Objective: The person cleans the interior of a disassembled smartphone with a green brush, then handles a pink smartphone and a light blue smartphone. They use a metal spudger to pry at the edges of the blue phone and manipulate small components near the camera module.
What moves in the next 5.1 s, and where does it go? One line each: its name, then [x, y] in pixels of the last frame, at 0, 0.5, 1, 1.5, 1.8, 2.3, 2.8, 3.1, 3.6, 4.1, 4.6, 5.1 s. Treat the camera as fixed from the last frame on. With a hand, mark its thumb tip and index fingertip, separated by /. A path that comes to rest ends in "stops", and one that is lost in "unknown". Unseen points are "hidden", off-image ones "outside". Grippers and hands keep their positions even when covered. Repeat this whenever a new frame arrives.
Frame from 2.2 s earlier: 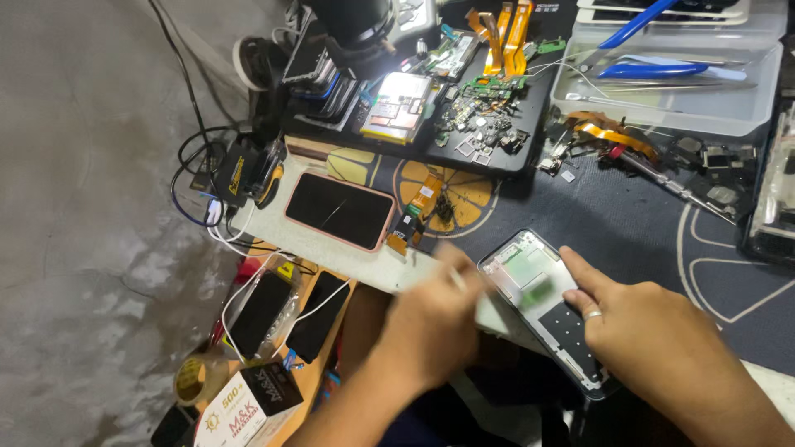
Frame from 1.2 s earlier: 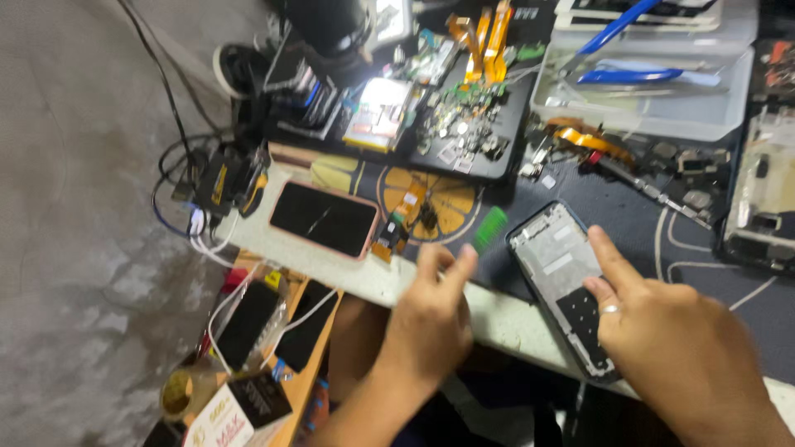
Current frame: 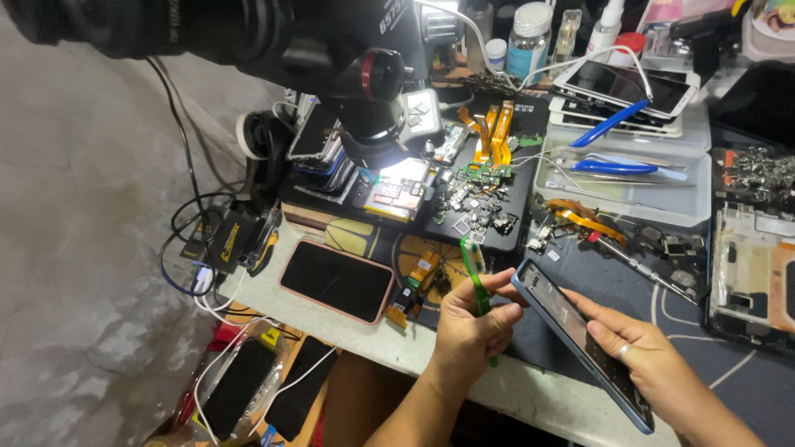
green toothbrush: [481, 296] [485, 290] [468, 287] [506, 326] [442, 284] [462, 320] [499, 309] [455, 342] [553, 329] [537, 314] [522, 343] [480, 374]
disassembled smartphone frame: [581, 344] [591, 340] [580, 329] [578, 334] [573, 335] [567, 348] [571, 367] [572, 367] [593, 366] [603, 398] [606, 331] [593, 328]
left hand: [514, 311]/[509, 276] [520, 304]/[514, 276] [475, 301]/[483, 275] [480, 334]/[498, 300] [445, 307]/[439, 281] [454, 339]/[469, 315] [488, 332]/[504, 299] [449, 362]/[474, 331] [534, 338]/[555, 323] [549, 345]/[536, 324] [560, 365]/[554, 361] [482, 402]/[476, 341]
right hand: [591, 326]/[566, 303] [592, 329]/[559, 309] [599, 315]/[576, 297] [593, 318]/[572, 297] [590, 317]/[569, 297] [580, 326]/[566, 297] [590, 347]/[574, 317] [590, 345]/[578, 316] [601, 339]/[607, 330] [599, 365]/[595, 358] [600, 357]/[597, 327] [580, 360]/[592, 326]

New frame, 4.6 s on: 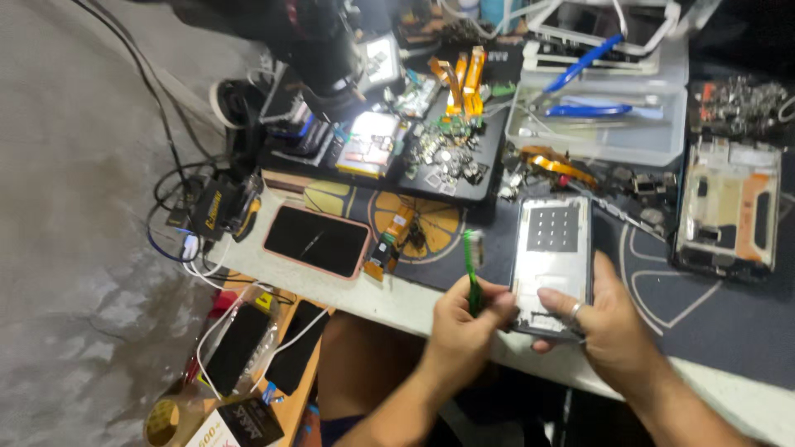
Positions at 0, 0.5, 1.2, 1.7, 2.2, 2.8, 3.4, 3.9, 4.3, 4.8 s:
green toothbrush: [475, 286] [432, 316] [481, 335] [468, 342] [497, 268] [496, 274] [453, 269] [469, 283] [438, 281] [463, 280]
disassembled smartphone frame: [553, 266] [542, 265] [540, 274] [541, 271] [541, 272] [541, 273] [510, 318] [516, 320] [524, 320] [521, 325]
left hand: [510, 302]/[506, 300] [435, 342]/[425, 285] [468, 383]/[489, 321] [465, 382]/[476, 326] [508, 325]/[498, 251] [481, 311]/[496, 246] [441, 302]/[460, 248] [455, 302]/[469, 263] [439, 297]/[445, 263] [451, 295]/[460, 264]
right hand: [544, 291]/[547, 264] [529, 296]/[543, 263] [519, 307]/[540, 275] [524, 302]/[546, 280] [521, 305]/[541, 275] [526, 308]/[546, 274] [507, 347]/[513, 305] [512, 349]/[520, 313] [526, 346]/[517, 309] [521, 353]/[515, 312]

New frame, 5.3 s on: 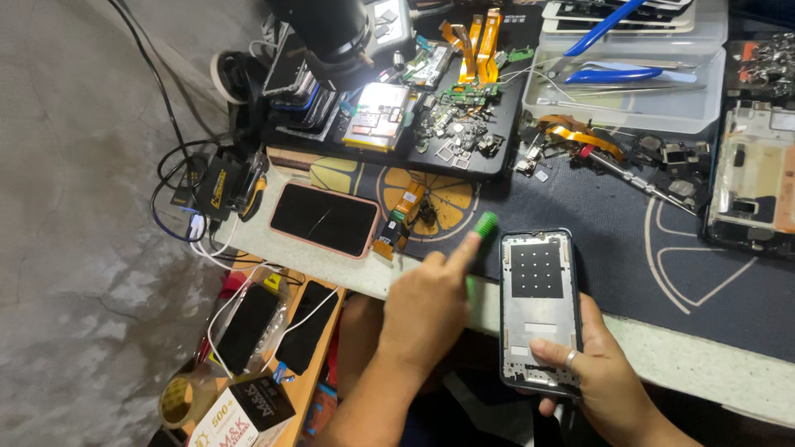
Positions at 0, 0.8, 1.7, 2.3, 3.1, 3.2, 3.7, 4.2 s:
green toothbrush: [473, 256] [481, 254] [443, 249] [275, 295] [171, 331] [185, 316] [274, 264] [293, 260]
disassembled smartphone frame: [540, 312] [537, 271] [498, 230] [354, 256] [220, 282] [217, 274] [297, 227] [315, 223]
light blue smartphone: [324, 219] [324, 219] [324, 219] [324, 213] [324, 205] [347, 196] [580, 290] [558, 272]
pink phone case: [324, 220] [324, 220] [324, 220] [324, 216] [324, 210] [347, 201] [580, 293] [557, 274]
left hand: [459, 279]/[472, 235] [511, 278]/[512, 257] [477, 260]/[473, 232] [340, 261]/[327, 241] [226, 292]/[219, 269] [219, 296]/[212, 270] [292, 241]/[292, 256] [324, 247]/[314, 257]
right hand: [539, 341]/[545, 295] [553, 282]/[550, 282] [598, 259]/[593, 270] [404, 235]/[388, 206] [327, 248]/[337, 195] [377, 248]/[380, 194] [612, 344]/[665, 296] [594, 338]/[607, 263]

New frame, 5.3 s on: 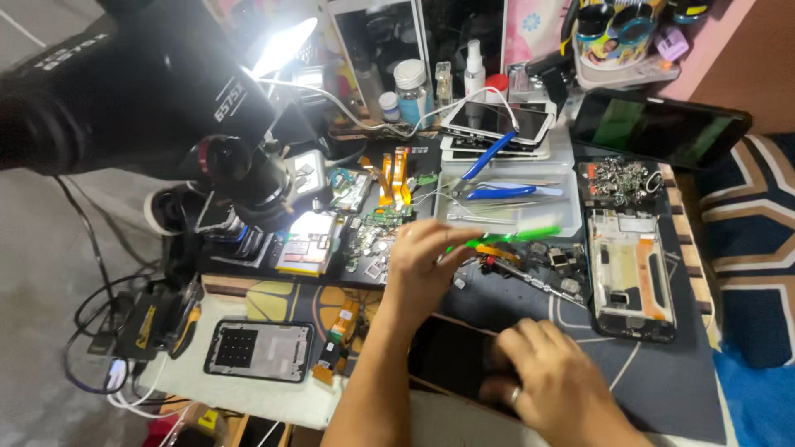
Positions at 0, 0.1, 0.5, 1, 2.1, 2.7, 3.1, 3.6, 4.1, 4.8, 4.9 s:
green toothbrush: [491, 240] [479, 236] [497, 201] stops
light blue smartphone: [466, 361] [463, 356] [479, 361] [530, 286] [526, 298] [525, 300] [528, 331] [539, 347] [539, 353] [503, 302] [504, 303]
pink phone case: [466, 364] [463, 358] [479, 363] [528, 289] [523, 300] [522, 303] [528, 329] [539, 345] [540, 351] [507, 296] [509, 298]
left hand: [478, 248]/[480, 223] [463, 247]/[477, 228] [459, 234]/[493, 186] [463, 252]/[475, 239] [462, 278]/[487, 247] [456, 277]/[479, 250] [471, 292]/[489, 261] [471, 314]/[497, 299] [470, 313]/[497, 302] [451, 256]/[478, 249] [455, 255]/[479, 249]
right hand: [495, 391]/[503, 348] [480, 413]/[490, 329] [483, 408]/[496, 318] [512, 335]/[581, 257] [511, 357]/[556, 250] [497, 352]/[551, 246] [529, 388]/[519, 280] [551, 398]/[523, 305] [555, 413]/[522, 314] [485, 358]/[541, 248] [486, 362]/[543, 244]

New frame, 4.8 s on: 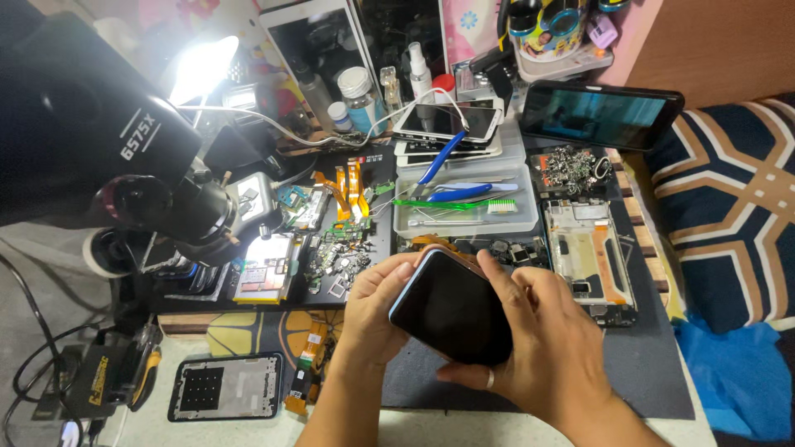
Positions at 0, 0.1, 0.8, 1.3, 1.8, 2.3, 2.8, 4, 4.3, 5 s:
light blue smartphone: [460, 313] [461, 315] [466, 305] [460, 309] [472, 304] [629, 274] [597, 290] [504, 320] [480, 338] [458, 343]
pink phone case: [463, 307] [466, 309] [465, 304] [454, 310] [425, 289] [471, 305] [455, 294] [204, 387] [200, 371] [192, 377]
left hand: [403, 270]/[431, 260] [408, 269]/[433, 259] [423, 265]/[441, 256] [437, 280]/[439, 258] [429, 283]/[429, 251] [417, 274]/[414, 245] [405, 266]/[406, 238] [139, 370]/[133, 360] [147, 367]/[136, 363] [240, 422]/[230, 413]
right hand: [446, 375]/[490, 256] [447, 380]/[490, 252] [462, 353]/[486, 251] [455, 353]/[469, 256] [455, 335]/[479, 257] [699, 256]/[616, 219] [670, 247]/[554, 236] [537, 271]/[472, 277] [500, 295]/[446, 306] [499, 287]/[431, 313]

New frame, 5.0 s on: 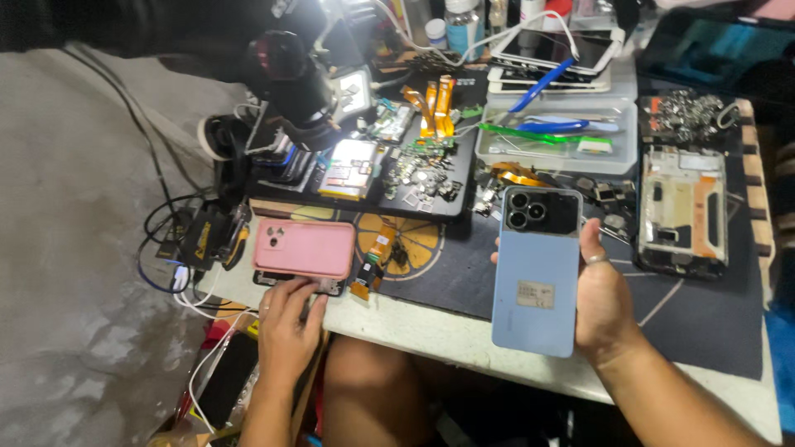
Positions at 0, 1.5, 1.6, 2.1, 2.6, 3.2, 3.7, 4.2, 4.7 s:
light blue smartphone: [537, 271] [567, 295] [567, 295] [565, 295] [564, 295] [565, 294] [565, 297] [576, 296] [569, 286]
left hand: [319, 301]/[312, 291] [512, 225]/[520, 202] [511, 224]/[520, 203] [507, 215]/[520, 203] [506, 215]/[519, 202] [505, 216]/[518, 203] [504, 215]/[517, 202] [507, 223]/[523, 220] [512, 214]/[526, 216]
right hand: [598, 221]/[512, 239] [591, 244]/[565, 257] [590, 244]/[559, 257] [588, 247]/[538, 256] [589, 250]/[548, 256] [588, 251]/[539, 259] [592, 253]/[561, 255] [598, 266]/[576, 255] [587, 256]/[558, 253]

